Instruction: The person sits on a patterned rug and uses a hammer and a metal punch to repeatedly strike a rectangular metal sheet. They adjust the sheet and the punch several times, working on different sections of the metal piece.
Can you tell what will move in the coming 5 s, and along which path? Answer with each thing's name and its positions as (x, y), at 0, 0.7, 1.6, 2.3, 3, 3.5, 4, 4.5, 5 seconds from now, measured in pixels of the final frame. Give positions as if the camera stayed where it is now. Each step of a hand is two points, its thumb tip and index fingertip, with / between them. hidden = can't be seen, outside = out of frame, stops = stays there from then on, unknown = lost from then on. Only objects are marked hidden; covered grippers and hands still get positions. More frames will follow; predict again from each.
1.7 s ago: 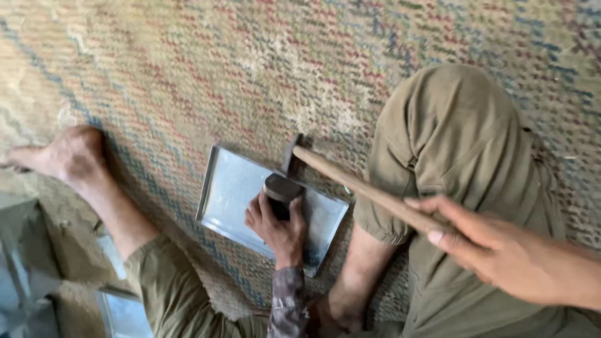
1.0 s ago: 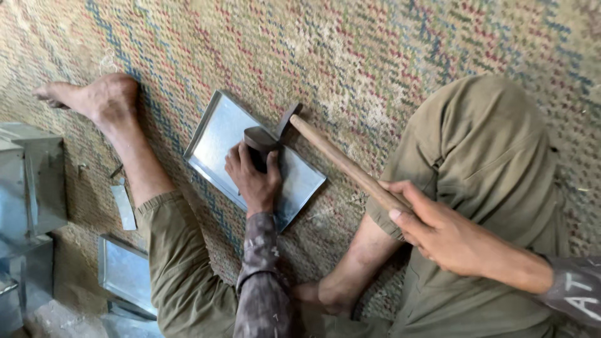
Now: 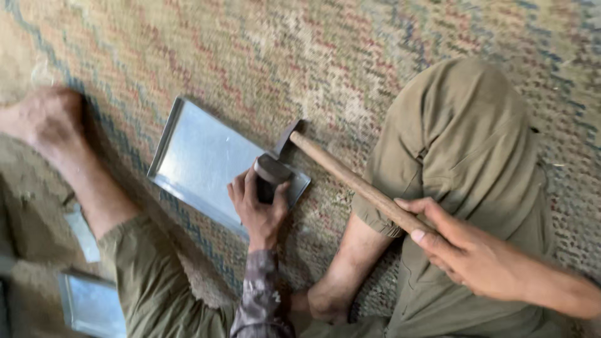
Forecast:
wooden-handled hammer: (359, 185) (376, 157) (384, 146) (381, 190) (370, 199) (356, 193) (368, 165) (379, 158) (356, 181)
dark tapered metal punch: (269, 179) (277, 187) (279, 191) (277, 188) (277, 189) (277, 188) (276, 187) (279, 185) (272, 178)
left hand: (285, 182)/(257, 161) (306, 192)/(261, 169) (301, 190)/(265, 169) (300, 192)/(266, 170) (296, 190)/(267, 167) (298, 188)/(266, 168) (299, 186)/(264, 164) (305, 183)/(268, 162) (296, 177)/(265, 156)
right hand: (416, 239)/(402, 217) (432, 225)/(422, 201) (432, 236)/(428, 220) (438, 243)/(434, 231) (431, 248)/(426, 226) (414, 252)/(405, 230) (417, 230)/(406, 203) (430, 230)/(419, 202) (403, 231)/(393, 209)

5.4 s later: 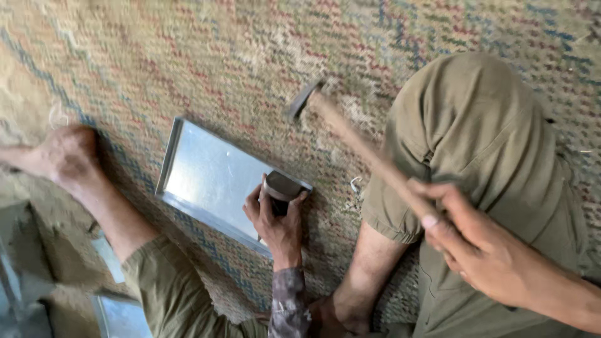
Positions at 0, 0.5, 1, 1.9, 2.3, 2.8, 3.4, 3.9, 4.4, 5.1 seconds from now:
wooden-handled hammer: (374, 158) (370, 169) (344, 193) (327, 168) (328, 121) (297, 176) (280, 165) (254, 138) (249, 146) (276, 141)
dark tapered metal punch: (279, 195) (258, 185) (257, 188) (233, 176) (230, 176) (210, 169) (193, 161) (189, 159) (174, 150) (210, 171)
left hand: (302, 194)/(265, 175) (283, 183)/(250, 167) (279, 184)/(242, 164) (228, 150)/(189, 134) (231, 150)/(195, 135) (196, 136)/(156, 121) (218, 160)/(187, 150) (216, 157)/(181, 148) (204, 150)/(163, 138) (236, 165)/(198, 149)
right hand: (429, 229)/(419, 204) (425, 225)/(412, 197) (398, 227)/(389, 207) (371, 215)/(363, 191) (360, 183)/(353, 159) (344, 211)/(339, 195) (316, 192)/(307, 172) (292, 188)/(290, 170) (290, 180)/(283, 161) (332, 175)/(311, 132)

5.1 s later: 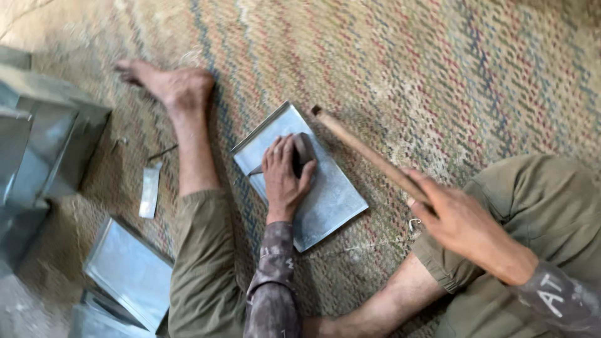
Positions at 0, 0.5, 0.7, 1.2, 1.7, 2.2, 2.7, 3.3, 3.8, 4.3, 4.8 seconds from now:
wooden-handled hammer: (374, 158) (362, 123) (350, 129) (367, 148) (368, 146) (355, 123) (380, 116) (367, 130) (371, 129) (377, 151) (396, 211)
dark tapered metal punch: (291, 158) (308, 166) (310, 164) (309, 165) (309, 166) (309, 167) (309, 165) (306, 168) stops
left hand: (314, 163)/(292, 136) (343, 166)/(315, 152) (346, 165)/(315, 151) (345, 165)/(315, 150) (344, 164)/(316, 151) (344, 165)/(317, 151) (345, 166)/(316, 152) (341, 165)/(314, 152) (339, 166)/(312, 152) (337, 168)/(311, 154) (334, 168)/(310, 156)
right hand: (409, 204)/(407, 163) (412, 169)/(395, 135) (411, 167)/(381, 136) (438, 191)/(404, 156) (439, 187)/(406, 153) (415, 158)/(381, 128) (396, 150)/(398, 124) (379, 172)/(381, 153) (379, 173)/(383, 148) (388, 198)/(392, 172) (421, 259)/(417, 228)

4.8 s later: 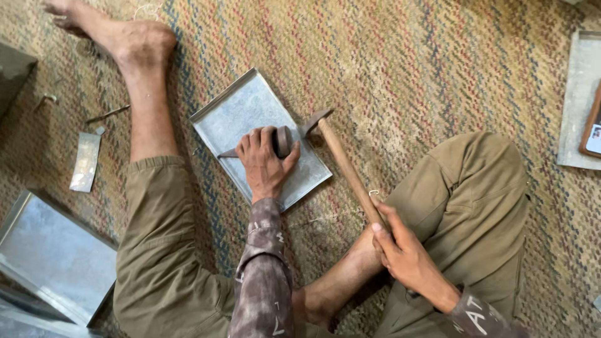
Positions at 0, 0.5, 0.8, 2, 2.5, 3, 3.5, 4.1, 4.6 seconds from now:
wooden-handled hammer: (355, 185) (385, 210) (381, 211) (384, 158) (390, 142) (381, 139) (355, 142) (358, 125) (379, 138)
dark tapered metal punch: (266, 146) (264, 147) (269, 142) (287, 129) (282, 131) (279, 135) (283, 145) stops
left hand: (298, 144)/(274, 131) (298, 143)/(274, 129) (303, 143)/(276, 129) (270, 130)/(268, 118) (268, 133)/(268, 125) (264, 135)/(267, 131) (253, 139)/(257, 139) (257, 135)/(260, 137) (255, 132)/(260, 138)
right hand: (376, 226)/(373, 200) (397, 267)/(399, 239) (424, 271)/(420, 243) (453, 203)/(423, 171) (448, 191)/(432, 160) (433, 180)/(415, 152) (414, 172)/(389, 148) (407, 159)/(393, 131) (399, 180)/(395, 157)

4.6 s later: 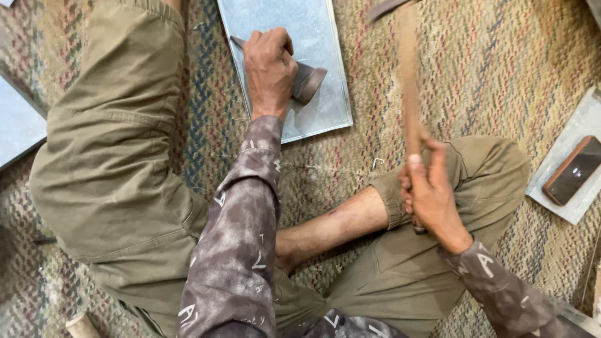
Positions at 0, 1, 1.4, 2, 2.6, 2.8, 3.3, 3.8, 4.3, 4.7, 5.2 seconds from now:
wooden-handled hammer: (411, 108) (415, 178) (428, 187) (407, 181) (407, 185) (405, 185) (404, 186) (399, 191) (391, 166) (374, 146) (386, 120)
dark tapered metal punch: (292, 76) (287, 75) (282, 77) (268, 99) (268, 99) (268, 99) (274, 102) (283, 70) (280, 63) (297, 63) (270, 69)
shallow rectangular sheet-metal tray: (286, 56) (286, 56) (286, 56) (283, 71) (265, 93) (267, 101) (306, 108) stops
left hand: (280, 42)/(284, 52) (281, 49)/(285, 53) (277, 48)/(283, 46) outside (195, 45)/(182, 45) (192, 92)/(180, 96) (303, 110)/(273, 82) outside (318, 66)/(295, 29) (344, 57)/(320, 16) outside
right hand: (413, 158)/(415, 135) (421, 245)/(432, 216) (431, 222)/(433, 201) (399, 225)/(409, 200) (400, 219)/(408, 192) (398, 216)/(406, 189) (394, 218)/(404, 191) (389, 226)/(400, 198) (386, 224)/(392, 202) (386, 208)/(371, 204) (403, 177)/(393, 161)

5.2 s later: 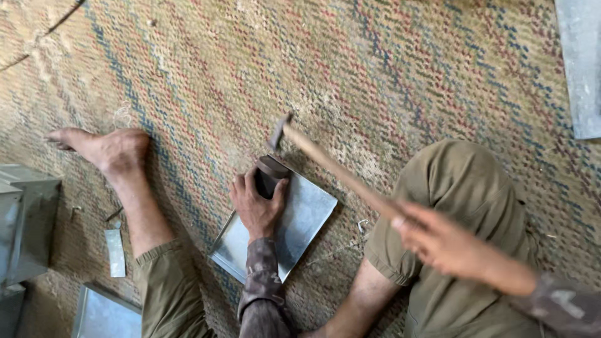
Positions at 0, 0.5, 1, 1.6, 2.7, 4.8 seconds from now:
wooden-handled hammer: (349, 180) (350, 155) (358, 172) (364, 200) (393, 201) (396, 216)
dark tapered metal punch: (269, 179) (268, 180) (267, 179) (267, 180) (307, 204) (344, 224)
left hand: (47, 140)/(91, 126) (55, 132)/(97, 137) (34, 136)/(84, 123) (32, 120)/(79, 102) (319, 212)/(282, 181) (187, 144)/(157, 137)
right hand: (395, 224)/(389, 203) (387, 209)/(384, 187) (394, 219)/(391, 197) (403, 230)/(397, 216) (431, 244)/(420, 229) (433, 270)/(416, 259)

